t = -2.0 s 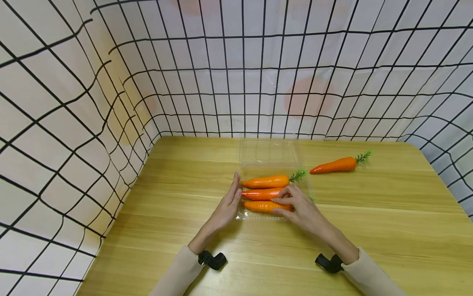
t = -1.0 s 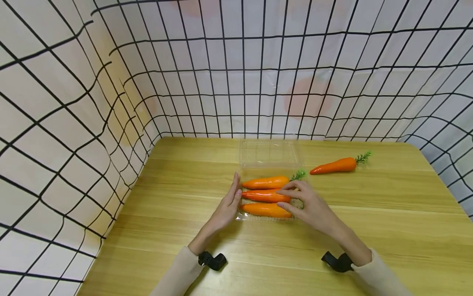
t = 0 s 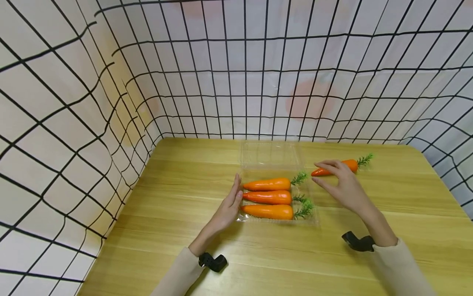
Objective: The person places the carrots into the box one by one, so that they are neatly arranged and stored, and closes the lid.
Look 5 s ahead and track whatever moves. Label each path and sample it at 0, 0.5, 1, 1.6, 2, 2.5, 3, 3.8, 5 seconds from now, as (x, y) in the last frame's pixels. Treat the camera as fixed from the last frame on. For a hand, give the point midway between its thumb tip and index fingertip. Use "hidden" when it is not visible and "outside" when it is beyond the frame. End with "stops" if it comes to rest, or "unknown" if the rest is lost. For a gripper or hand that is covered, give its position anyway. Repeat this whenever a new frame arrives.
right hand: (316, 172) (327, 168) (332, 166) (332, 165) (332, 164) (332, 167) (335, 169) stops

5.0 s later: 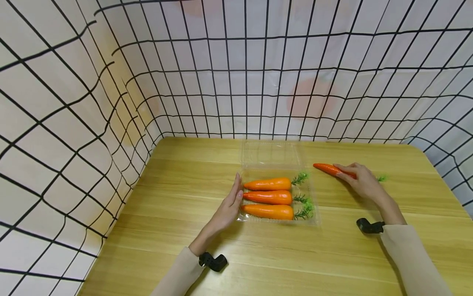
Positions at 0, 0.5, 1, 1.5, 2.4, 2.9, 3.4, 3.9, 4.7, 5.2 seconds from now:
dark orange toy carrot: (335, 171) (335, 168) (328, 166) (314, 172) (295, 180) (286, 190) (280, 188) (270, 189) (270, 188) (269, 186)
right hand: (338, 169) (339, 167) (333, 166) (318, 173) (299, 181) (290, 190) (285, 188) (274, 190) (281, 181) (283, 186)

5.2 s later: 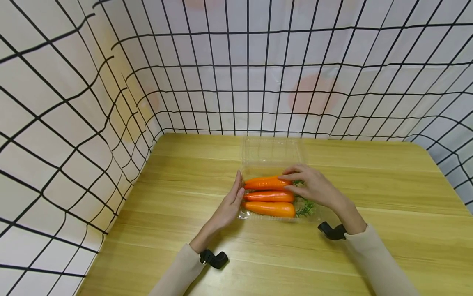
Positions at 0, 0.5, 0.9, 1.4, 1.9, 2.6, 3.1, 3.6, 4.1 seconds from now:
right hand: (285, 184) (283, 184) (282, 184) (282, 183) (282, 184) (281, 185) (280, 184) (288, 174) (305, 162)

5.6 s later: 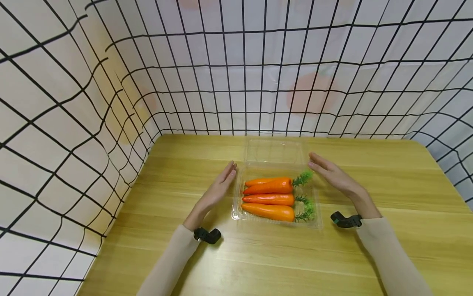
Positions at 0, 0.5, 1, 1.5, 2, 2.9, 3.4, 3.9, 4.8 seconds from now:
light orange toy carrot: (271, 212) (271, 212) (271, 212) (271, 212) (271, 212) (271, 212) (271, 212) (271, 212) (267, 202)
dark orange toy carrot: (271, 187) (271, 187) (271, 187) (271, 187) (271, 187) (271, 187) (271, 187) (271, 187) (267, 177)
left hand: (237, 165) (243, 150) (244, 151) (242, 145) (240, 137) (233, 131) (233, 146) (235, 161) (234, 173)

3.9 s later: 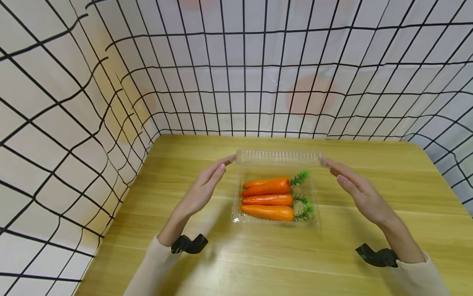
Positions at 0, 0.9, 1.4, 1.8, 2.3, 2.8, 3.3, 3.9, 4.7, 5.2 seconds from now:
light orange toy carrot: (270, 213) (267, 203) (266, 197) (264, 194) stops
dark orange toy carrot: (269, 187) (266, 178) (266, 173) stops
clear plastic box with hinged lid: (276, 188) (274, 183) (273, 179) (272, 177) (270, 174) (269, 174) (270, 175) (271, 176) stops
left hand: (235, 161) (234, 173) (235, 178) (235, 178) (235, 181) (235, 184) (235, 185) (237, 188) stops
right hand: (333, 169) (323, 180) (318, 184) (315, 185) (310, 187) (309, 189) (308, 188) (311, 189) stops

